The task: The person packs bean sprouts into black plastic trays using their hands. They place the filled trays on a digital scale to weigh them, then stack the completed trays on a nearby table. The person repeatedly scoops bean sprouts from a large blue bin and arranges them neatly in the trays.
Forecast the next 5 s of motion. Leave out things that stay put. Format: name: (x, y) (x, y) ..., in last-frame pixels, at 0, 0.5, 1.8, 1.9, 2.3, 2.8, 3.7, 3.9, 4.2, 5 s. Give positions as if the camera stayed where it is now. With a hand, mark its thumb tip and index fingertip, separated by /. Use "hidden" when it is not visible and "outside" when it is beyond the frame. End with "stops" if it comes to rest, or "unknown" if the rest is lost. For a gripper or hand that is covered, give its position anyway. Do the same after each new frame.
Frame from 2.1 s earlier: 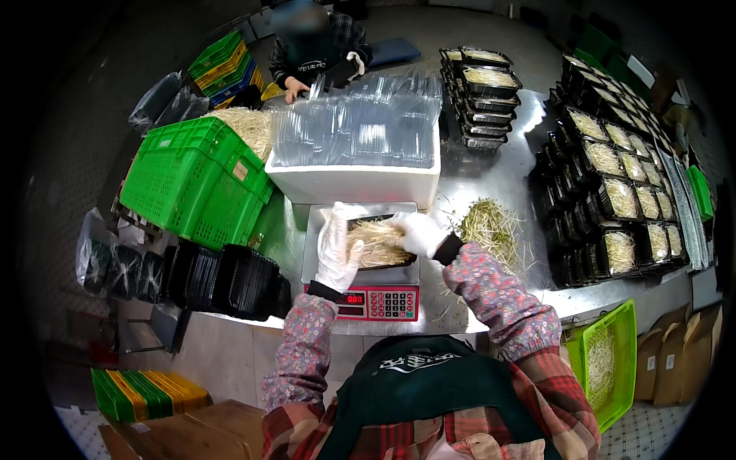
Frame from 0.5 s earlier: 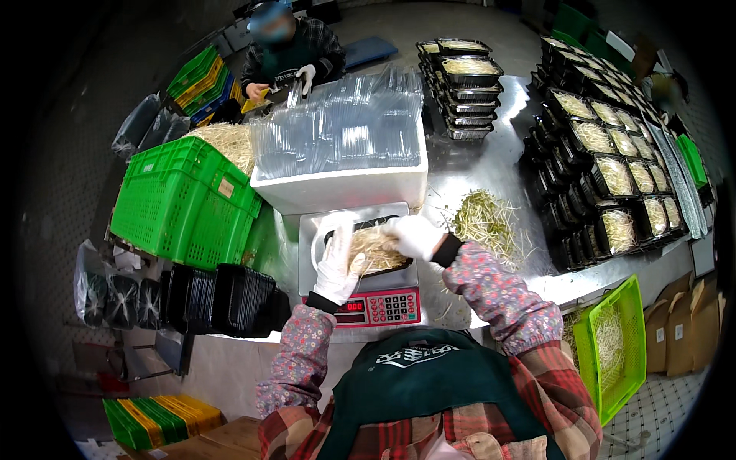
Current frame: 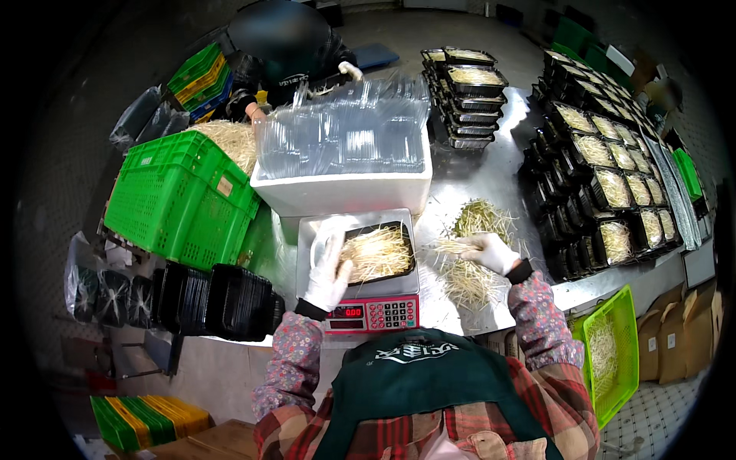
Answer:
clear plastic lid: hidden hidden hidden hidden (359, 150) (360, 144) (371, 253) (367, 257) (367, 259) (379, 245)
left hand: (344, 264)/(338, 233) (362, 254)/(351, 221) (378, 267)/(375, 237) (382, 270)/(377, 238) (368, 258)/(364, 235) (278, 256)/(297, 240) (337, 243)/(327, 223) (329, 242)/(329, 240) (331, 245)/(331, 245) (343, 270)/(341, 256)
right hand: (462, 258)/(458, 243) (395, 247)/(388, 233) (361, 266)/(370, 228) (365, 265)/(371, 232) (368, 153)/(375, 157) (397, 138)/(404, 145) (395, 232)/(396, 227) (390, 226)/(394, 227) (389, 231)/(392, 233) (411, 278)/(423, 271)

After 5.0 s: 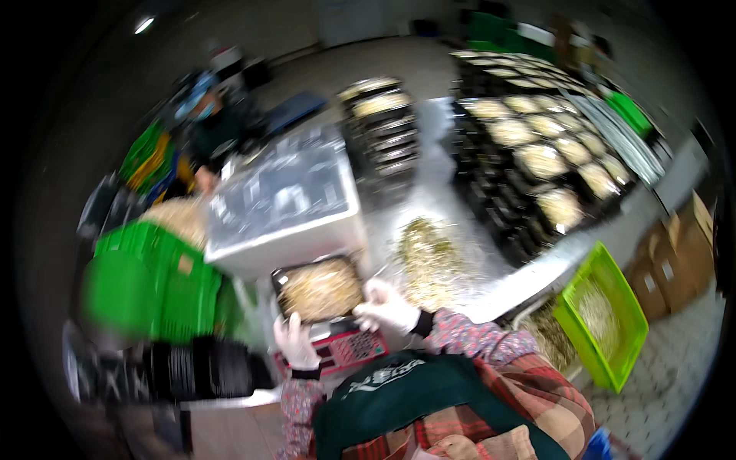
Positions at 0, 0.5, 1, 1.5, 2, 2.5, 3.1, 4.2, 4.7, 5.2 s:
black tray of bean sprouts: (320, 290) (445, 272) (561, 194) (570, 197) (570, 197) (570, 196) (581, 191) (596, 183) stops
clear plastic lid: (320, 287) (446, 270) (561, 194) (571, 196) (571, 196) (571, 195) (581, 191) (597, 183) stops
stack of packed sprout trays: (535, 227) (535, 227) (535, 227) (535, 227) (535, 227) (536, 224) (555, 215) (583, 200) stops
stack of packed sprout trays: (516, 182) (516, 182) (516, 182) (516, 182) (516, 182) (511, 182) (534, 175) (559, 169) stops
left hand: (297, 318)/(293, 306) (412, 292)/(391, 258) (430, 275)/(428, 259) (449, 250)/(449, 247) (477, 194)/(477, 213) (484, 197)/(497, 215) (511, 189)/(525, 209) (521, 196)/(514, 216) (451, 173)/(462, 177) (465, 174)/(473, 179)
right hand: (356, 309)/(366, 300) (461, 259)/(470, 253) (569, 202)/(570, 209) (509, 266)/(509, 269) (502, 251)/(501, 254) (510, 252)/(511, 248) (529, 246)/(525, 242) (539, 239)/(535, 241) (514, 263)/(526, 248) (510, 265)/(524, 248)

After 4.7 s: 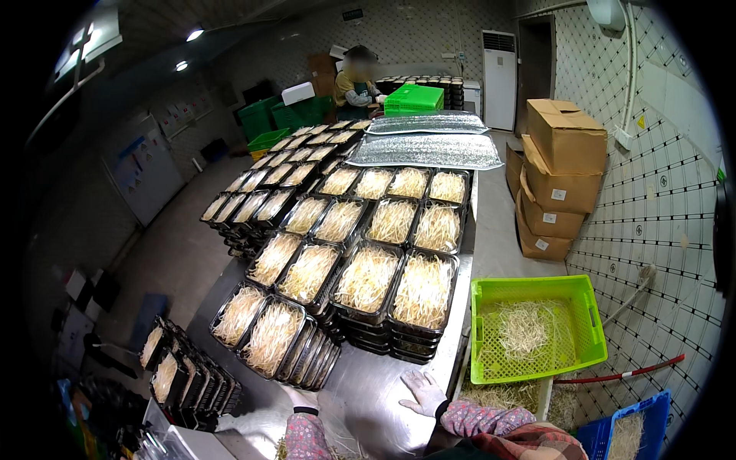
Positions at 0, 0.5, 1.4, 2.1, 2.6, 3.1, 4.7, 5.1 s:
stack of packed sprout trays: (292, 347) (301, 333) (315, 308) (322, 306) stops
stack of packed sprout trays: (240, 321) (240, 321) (240, 321) (259, 325) (271, 302) (277, 284) hidden hidden
left hand: (276, 379)/(293, 362) (290, 365)/(305, 352) (304, 344)/(323, 340) (248, 359)/(262, 350) (267, 333)/(286, 322) (274, 317)/(288, 310) unknown
right hand: (402, 404)/(405, 377) (399, 410)/(401, 380) (402, 409)/(404, 379) (402, 412)/(405, 382) (403, 412)/(405, 382) (404, 412)/(406, 382) (312, 441)/(305, 419) outside

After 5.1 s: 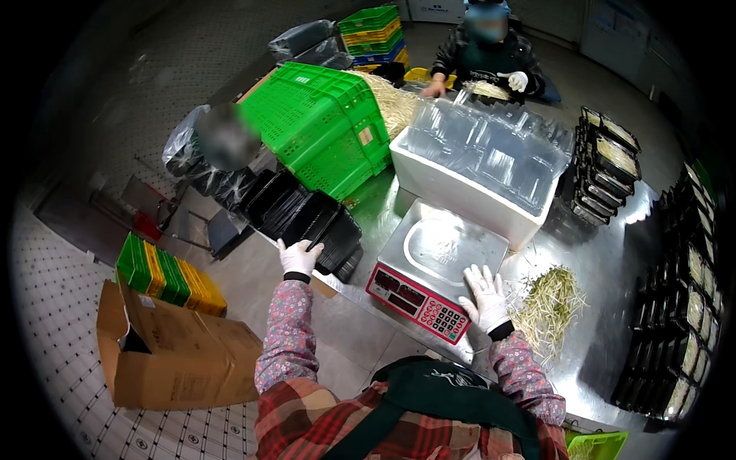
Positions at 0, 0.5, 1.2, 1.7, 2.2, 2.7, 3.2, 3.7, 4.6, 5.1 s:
bunch of loose bean sprouts: (536, 331) (536, 331) (536, 331) (551, 305) (520, 324) (529, 330) (517, 343) (534, 328) (528, 344) (528, 336)
empty black tray: (328, 236) (433, 239) (485, 256) stops
left hand: (317, 244)/(308, 250) (411, 261)/(418, 249) (507, 329)/(543, 283) (542, 305)/(552, 294) (500, 336)/(520, 304) (510, 327)/(522, 295) (501, 358)/(527, 324) (512, 323)/(522, 310) (501, 354)/(535, 314) (505, 336)/(519, 328)
right hand: (464, 299)/(472, 269) (572, 325)/(596, 324) (546, 340)/(579, 296) (571, 316)/(570, 316) (551, 357)/(565, 343) (566, 323)/(577, 311) (515, 363)/(538, 330) (548, 345)/(555, 334) (528, 371)/(560, 339) (560, 348)/(560, 345)

